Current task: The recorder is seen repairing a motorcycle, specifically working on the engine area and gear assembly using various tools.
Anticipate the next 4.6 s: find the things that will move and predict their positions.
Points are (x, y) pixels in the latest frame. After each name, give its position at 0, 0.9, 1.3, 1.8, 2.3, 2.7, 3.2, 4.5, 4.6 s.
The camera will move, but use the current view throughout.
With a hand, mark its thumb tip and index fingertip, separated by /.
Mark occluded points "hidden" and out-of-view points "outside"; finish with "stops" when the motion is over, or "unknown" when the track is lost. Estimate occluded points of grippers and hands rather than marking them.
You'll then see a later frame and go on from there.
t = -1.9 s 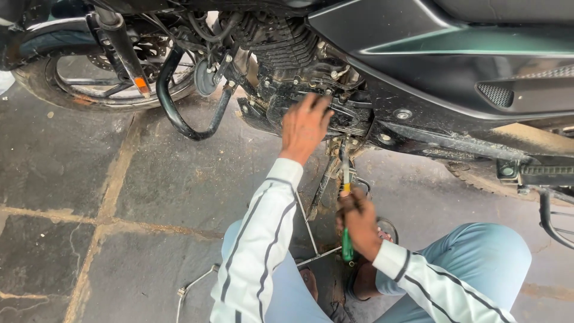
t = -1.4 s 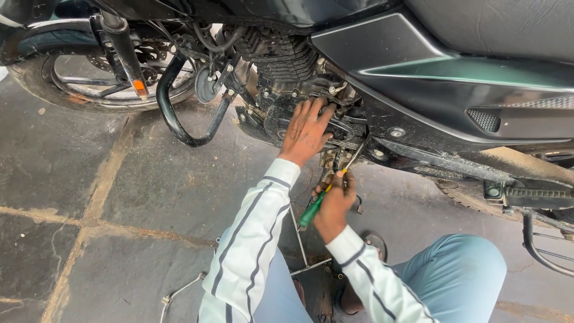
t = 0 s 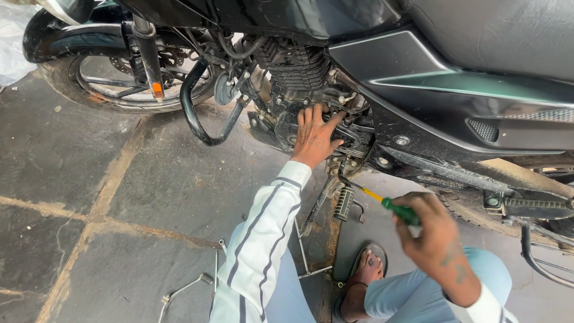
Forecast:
green and yellow screwdriver: (380, 199) (373, 118) (367, 116) (366, 112) (364, 109) (366, 103) (347, 113) (352, 111) (354, 111)
left hand: (341, 143)/(343, 113) (332, 118)/(343, 110) (331, 119)/(342, 111) (333, 121)/(341, 113) (358, 119)/(358, 104) (366, 108)/(362, 86) (359, 113)/(357, 100) (366, 118)/(357, 114) (365, 116)/(356, 111)
right hand: (389, 224)/(390, 200) (395, 132)/(388, 112) (391, 136)/(376, 120) (380, 126)/(376, 108) (361, 110)/(366, 90) (361, 107)/(367, 90) (360, 103)/(361, 87) (366, 78)/(366, 117) (361, 79)/(365, 117)

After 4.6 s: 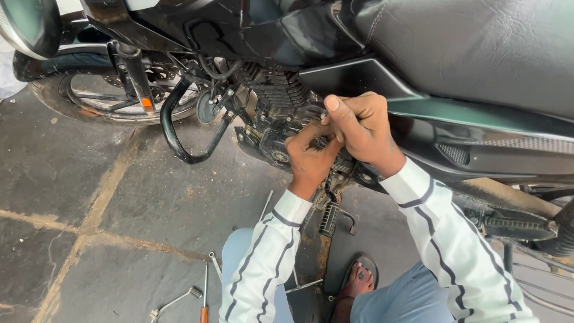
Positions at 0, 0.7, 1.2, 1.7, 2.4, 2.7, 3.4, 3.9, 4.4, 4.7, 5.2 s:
green and yellow screwdriver: (328, 128) (369, 225) (351, 209) (348, 207) (353, 204) (354, 202) (347, 204) (348, 208) (350, 203) (347, 207) (360, 211)
left hand: (342, 132)/(333, 127) (319, 158)/(318, 164) (340, 192)/(329, 180) (344, 199)/(329, 176) (336, 189)/(320, 163) (336, 189)/(319, 162) (338, 196)/(321, 166) (340, 200)/(322, 168) (338, 201)/(325, 171) (339, 198)/(319, 167) (325, 165)/(317, 135)
right hand: (330, 101)/(338, 136) (370, 245)/(375, 238) (347, 216)/(350, 219) (345, 211)/(352, 217) (348, 206)/(357, 224) (348, 205)/(359, 220) (343, 203)/(345, 225) (342, 206)/(351, 218) (346, 208)/(351, 217) (343, 205)/(346, 216) (362, 221)/(367, 217)

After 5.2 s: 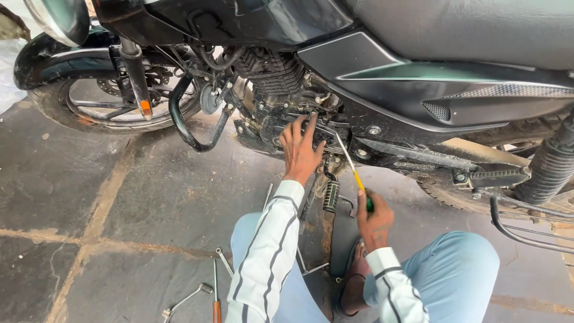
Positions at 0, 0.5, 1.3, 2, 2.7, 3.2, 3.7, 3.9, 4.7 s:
green and yellow screwdriver: (359, 181) (357, 149) (367, 148) (344, 189) (357, 178) (354, 181) (334, 220) (312, 224) (312, 224)
left hand: (323, 144)/(314, 115) (324, 145)/(320, 113) (331, 143)/(314, 114) (324, 140)/(314, 119) (330, 152)/(332, 117) (331, 150)/(331, 114) (329, 149)/(330, 112) (329, 149)/(330, 112) (309, 163)/(298, 125)
right hand: (361, 192)/(366, 189) (364, 174)/(370, 158) (370, 173)/(378, 163) (345, 204)/(339, 206) (356, 186)/(366, 191) (354, 184)/(362, 193) (337, 209)/(344, 215) (348, 191)/(351, 190) unknown

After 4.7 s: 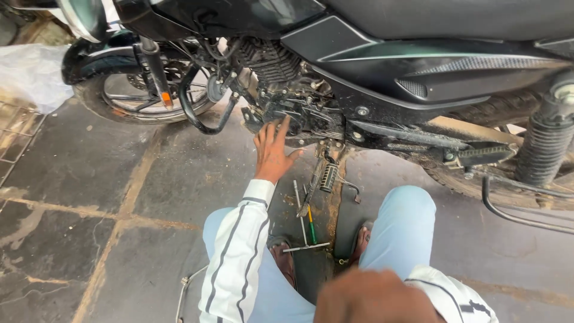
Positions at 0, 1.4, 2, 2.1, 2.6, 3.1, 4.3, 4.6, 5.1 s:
left hand: (302, 154)/(289, 117) (329, 131)/(322, 111) (328, 132)/(325, 111) (329, 132)/(325, 112) (331, 133)/(323, 113) (333, 139)/(330, 120) (315, 141)/(314, 114) (316, 143)/(315, 113) (327, 140)/(318, 113)

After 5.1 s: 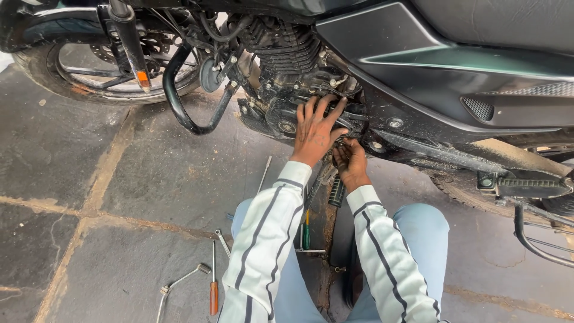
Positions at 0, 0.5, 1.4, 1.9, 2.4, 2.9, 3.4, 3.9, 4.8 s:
left hand: (349, 132)/(343, 99) (316, 128)/(327, 140) (331, 118)/(328, 123) (335, 120)/(329, 125) (343, 121)/(337, 125) (339, 120)/(337, 124) (338, 121)/(335, 122) (339, 123)/(327, 125) (338, 127)/(321, 134)
right hand: (348, 138)/(346, 140) (348, 133)/(343, 114) (359, 135)/(352, 105) (359, 133)/(352, 104) (360, 131)/(353, 101) (357, 127)/(349, 99) (354, 128)/(349, 100) (338, 156)/(337, 150) (338, 149)/(339, 142)

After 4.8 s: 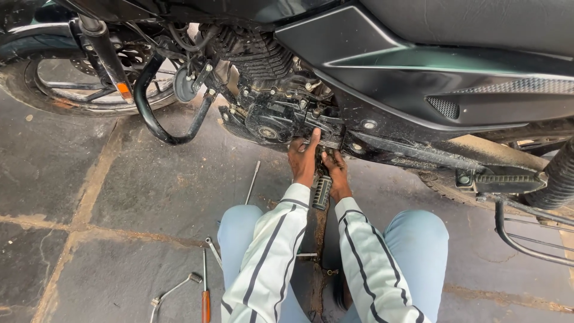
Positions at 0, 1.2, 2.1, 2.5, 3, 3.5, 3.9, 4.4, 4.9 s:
black metal sprocket cover: (323, 132) (322, 135) (326, 127) (328, 128) (321, 148) (279, 157) (261, 159) (240, 169) (173, 248)
left hand: (318, 132)/(305, 139) (317, 127)/(302, 138) (349, 143)/(317, 112) (353, 145)/(325, 112) (344, 157)/(306, 125) (282, 165)/(243, 136) (250, 192)/(214, 129) (237, 209)/(191, 148) (196, 260)/(153, 233)
right hand: (324, 153)/(325, 146) (323, 153)/(325, 147) (341, 158)/(333, 149) (335, 161)/(333, 150) (335, 177)/(330, 165) (302, 179)/(316, 168) (290, 180)/(300, 157) (269, 193)/(277, 164) (245, 207)/(242, 206)

